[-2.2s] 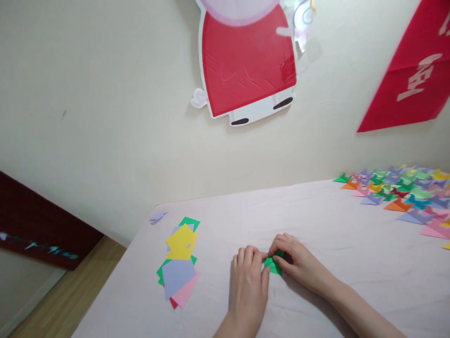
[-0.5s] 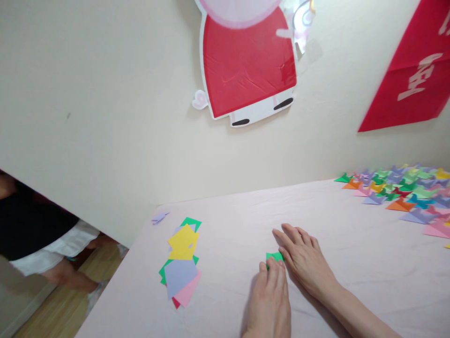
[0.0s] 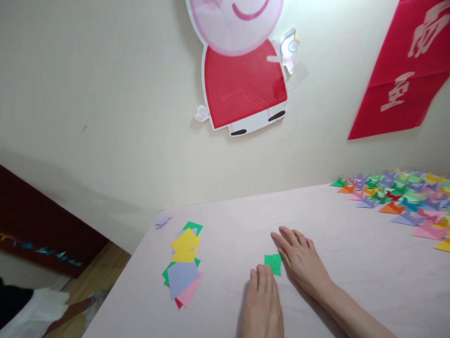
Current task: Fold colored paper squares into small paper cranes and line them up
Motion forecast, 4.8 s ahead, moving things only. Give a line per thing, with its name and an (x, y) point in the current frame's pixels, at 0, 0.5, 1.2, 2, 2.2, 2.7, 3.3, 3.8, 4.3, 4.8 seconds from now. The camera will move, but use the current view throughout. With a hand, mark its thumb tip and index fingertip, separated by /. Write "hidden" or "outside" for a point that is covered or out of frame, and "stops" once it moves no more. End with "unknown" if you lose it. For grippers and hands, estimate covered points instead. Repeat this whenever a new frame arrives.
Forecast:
green origami paper: (274, 264) (274, 264) (281, 274) (278, 277) (277, 275) (281, 276) (278, 277) (278, 279) (278, 279) (272, 270)
left hand: (273, 294)/(271, 272) (267, 293)/(267, 269) (267, 274)/(272, 285) (271, 295)/(283, 281) (275, 295)/(282, 280) (272, 275)/(279, 278) (273, 267)/(276, 273) (271, 261)/(275, 271) (275, 260)/(277, 268) (271, 277)/(272, 266)
right hand: (284, 246)/(272, 235) (283, 247)/(272, 232) (277, 251)/(272, 251) (289, 282)/(281, 286) (285, 273)/(283, 282) (287, 267)/(286, 277) (283, 268)/(283, 271) (279, 266)/(281, 270) (280, 267)/(280, 269) (280, 265)/(277, 268)

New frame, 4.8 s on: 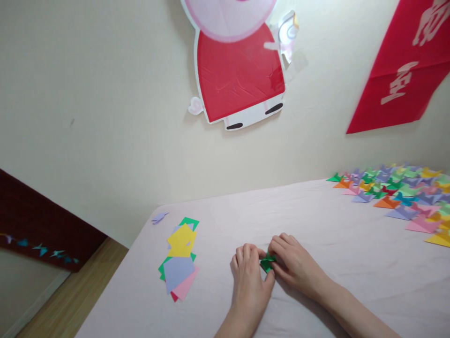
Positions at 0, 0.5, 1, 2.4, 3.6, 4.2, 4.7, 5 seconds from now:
green origami paper: (267, 264) (272, 265) (272, 265) (272, 261) (276, 259) (270, 262) (276, 259) (274, 261)
left hand: (266, 270)/(267, 260) (263, 271)/(264, 262) (268, 272)/(270, 265) (302, 301)/(281, 265) (302, 304)/(280, 264) (302, 303)/(280, 265) (302, 304)/(281, 264) (302, 309)/(279, 266)
right hand: (275, 259)/(272, 262) (277, 261)/(269, 266) (273, 258)/(270, 262) (276, 249)/(275, 247) (280, 251)/(275, 255) (276, 251)/(275, 255) (280, 242)/(277, 242) (280, 248)/(272, 236)

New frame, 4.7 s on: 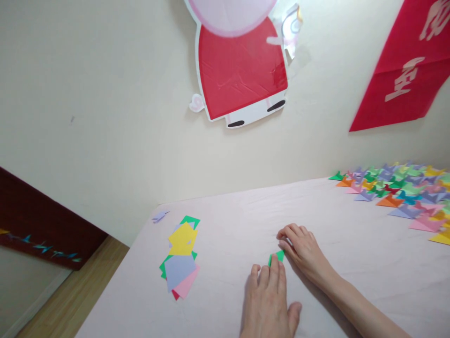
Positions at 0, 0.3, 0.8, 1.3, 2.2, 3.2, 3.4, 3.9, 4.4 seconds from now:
green origami paper: (277, 257) (275, 259) (274, 261) (273, 258) (274, 261) (267, 262) (270, 262) (267, 260) (265, 260)
left hand: (303, 302)/(282, 263) (303, 307)/(281, 264) (290, 314)/(268, 272) (292, 310)/(269, 271) (279, 268)/(273, 253) (270, 265)/(271, 259) (267, 261)/(271, 262) (266, 256)/(266, 259) (266, 255)/(265, 260)
right hand: (281, 241)/(278, 240) (281, 246)/(273, 234) (282, 244)/(271, 232) (272, 252)/(266, 233) (288, 257)/(279, 261) (275, 261)/(274, 266) (275, 257)/(273, 261) (268, 252)/(272, 257) (269, 250)/(269, 254)

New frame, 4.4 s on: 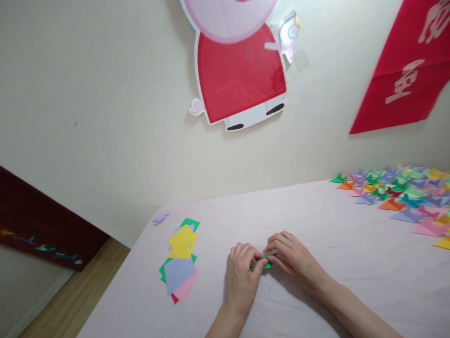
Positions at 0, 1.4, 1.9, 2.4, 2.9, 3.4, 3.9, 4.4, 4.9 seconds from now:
green origami paper: (265, 264) (263, 254) (266, 256) (265, 256) (263, 256) (260, 253) (264, 252) stops
left hand: (266, 259)/(265, 264) (263, 254)/(265, 259) (266, 254)/(267, 263) (265, 253)/(265, 261) (262, 253)/(261, 261) (258, 253)/(259, 260) (262, 252)/(263, 257) (262, 250)/(262, 258) (261, 248)/(260, 254)

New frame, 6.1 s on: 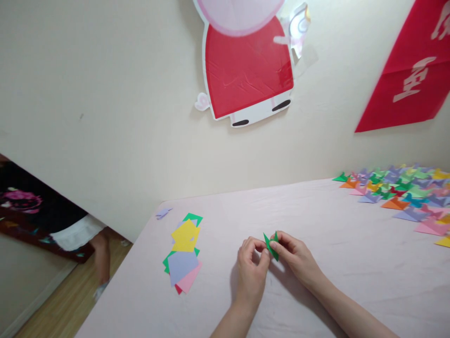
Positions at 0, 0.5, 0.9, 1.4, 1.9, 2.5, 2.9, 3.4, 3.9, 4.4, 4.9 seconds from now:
green origami paper: (271, 247) (271, 249) (274, 250) (276, 256) (270, 242) (273, 240) (279, 242) (274, 247) stops
left hand: (266, 250)/(268, 254) (265, 248)/(265, 257) (267, 251)/(267, 257) (274, 252)/(273, 261) (271, 249)/(267, 258) (271, 249)/(269, 260) (270, 250)/(270, 246) (265, 246)/(266, 245) (266, 245)/(267, 249) (264, 246)/(264, 251) (263, 245)/(264, 251)
right hand: (270, 241)/(276, 252) (268, 243)/(276, 254) (269, 244)/(270, 249) (275, 235)/(278, 245) (273, 239)/(277, 247) (274, 237)/(278, 247) (274, 238)/(278, 247) (271, 242)/(272, 246) (269, 243)/(270, 251) (269, 247)/(264, 250) (268, 248)/(263, 249)

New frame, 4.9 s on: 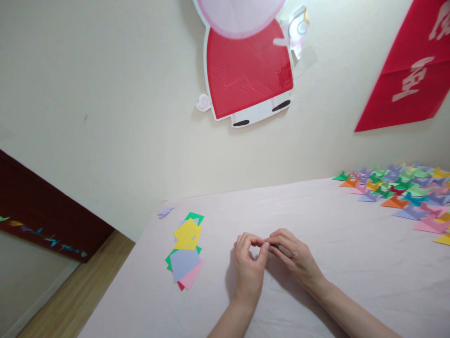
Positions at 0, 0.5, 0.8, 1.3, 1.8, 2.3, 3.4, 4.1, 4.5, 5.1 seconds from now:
green origami paper: (274, 246) (274, 246) (275, 247) (278, 246) (277, 242) (285, 244) (264, 243) (268, 242) (268, 241) (267, 236)
left hand: (263, 243)/(264, 248) (264, 243)/(264, 250) (262, 243)/(264, 250) (268, 240)/(269, 249) (272, 245)/(269, 246) (271, 249)/(274, 256) (261, 235)/(260, 245) (270, 243)/(265, 251) (267, 242)/(267, 249) (267, 242)/(264, 245)
right hand: (268, 245)/(264, 247) (269, 245)/(264, 247) (270, 244)/(265, 247) (271, 245)/(267, 246) (271, 240)/(271, 246) (272, 241)/(276, 248) (273, 242)/(267, 245) (270, 241)/(279, 239) (270, 240)/(271, 239) (269, 240)/(275, 244)

